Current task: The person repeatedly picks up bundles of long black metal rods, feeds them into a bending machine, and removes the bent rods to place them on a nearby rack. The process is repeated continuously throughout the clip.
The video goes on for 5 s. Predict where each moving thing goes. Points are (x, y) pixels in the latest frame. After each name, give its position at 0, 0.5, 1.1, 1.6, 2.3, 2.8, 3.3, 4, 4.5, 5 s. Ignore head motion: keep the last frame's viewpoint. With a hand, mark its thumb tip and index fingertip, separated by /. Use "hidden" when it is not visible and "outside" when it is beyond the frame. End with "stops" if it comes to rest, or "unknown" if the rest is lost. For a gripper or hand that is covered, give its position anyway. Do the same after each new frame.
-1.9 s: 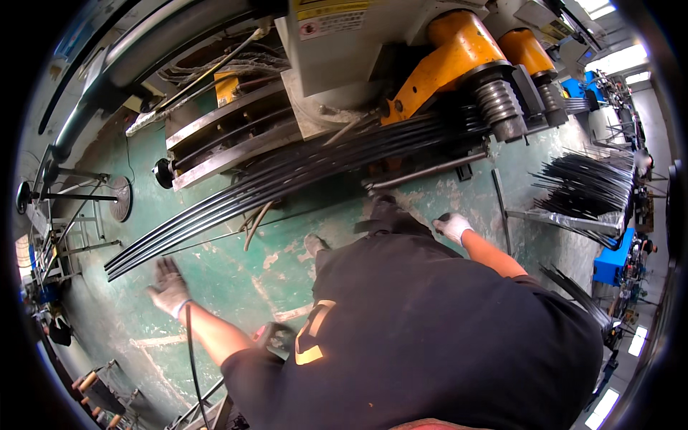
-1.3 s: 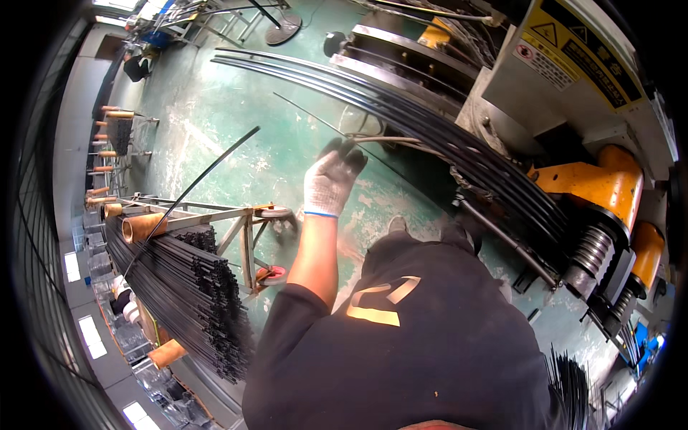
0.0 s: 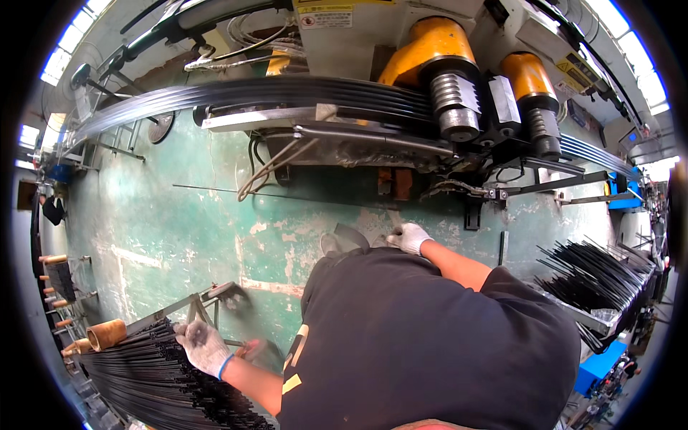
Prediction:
bundle of black metal rods: (425, 110) (425, 110) (425, 110) (456, 138) (459, 136) (474, 133) (462, 132) (432, 123) (427, 135) (489, 356)
left hand: (174, 334)/(175, 324) (192, 230)/(206, 212) unknown
right hand: (390, 239)/(395, 236) (549, 292)/(508, 279) (659, 182)/(659, 173) unknown

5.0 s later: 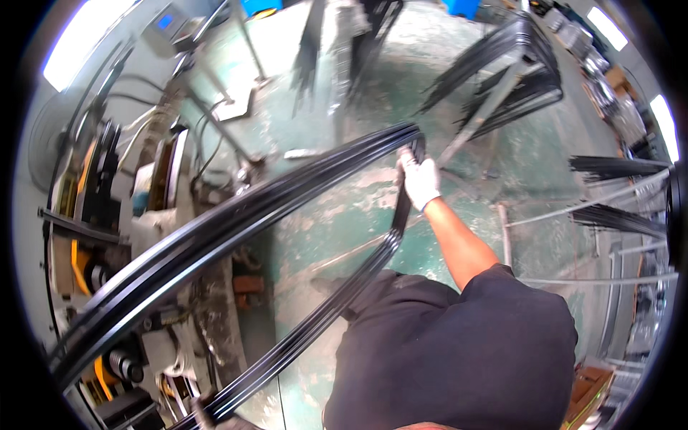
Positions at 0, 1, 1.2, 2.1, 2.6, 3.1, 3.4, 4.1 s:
bundle of black metal rods: (406, 193) (532, 58) (531, 57) (529, 31) hidden hidden hidden hidden
left hand: (198, 404)/(197, 393) (481, 102)/(474, 99) (517, 64)/(510, 58) (526, 63)/(524, 57) (528, 108)/(524, 103) (468, 308)/(461, 308) (443, 369)/(437, 367) (433, 417)/(431, 416)
right hand: (403, 153)/(401, 167) (541, 56)/(540, 46) (539, 49)/(537, 41) (537, 29)/(540, 29) (503, 140)/(504, 134) (428, 190)/(422, 184) (342, 319)/(328, 311) outside

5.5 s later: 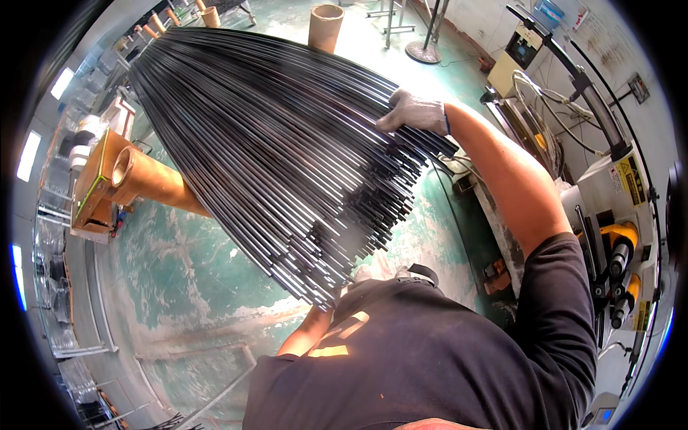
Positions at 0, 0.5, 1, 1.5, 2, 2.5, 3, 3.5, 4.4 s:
bundle of black metal rods: (290, 75) (318, 101) (426, 227) (491, 296) (559, 285) (575, 291) (569, 292) (569, 293) (574, 281)
left hand: (348, 265)/(350, 266) (374, 281)/(375, 281) (473, 213)/(486, 211) (576, 223)/(575, 218) (597, 165)/(599, 172) (558, 137)/(561, 140) (571, 170)/(573, 177) (564, 156)/(566, 160) (571, 174)/(570, 180)
right hand: (379, 128)/(390, 121) (462, 214)/(479, 201) (570, 349)/(577, 350) (574, 393)/(574, 392) (593, 324)/(594, 321) (597, 307)/(601, 304) (596, 299)/(595, 296) (598, 300)/(595, 297) (550, 310)/(546, 308)

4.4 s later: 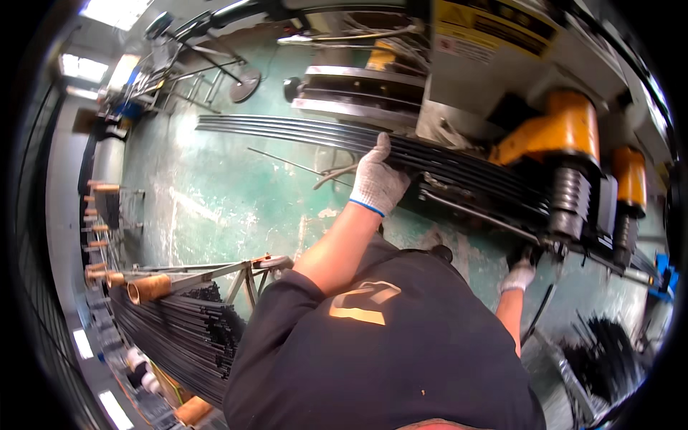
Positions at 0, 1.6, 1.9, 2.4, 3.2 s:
bundle of black metal rods: (532, 199) (469, 172) (506, 191) (482, 228) (482, 228)
left hand: (382, 135)/(394, 132) (194, 129)/(203, 121) (188, 141)/(203, 135) (352, 183)/(364, 181) (334, 144)/(353, 142)
right hand: (528, 245)/(524, 241) (449, 269)/(446, 275) (460, 256)/(459, 261) (513, 245)/(513, 249) (515, 269)/(513, 269)

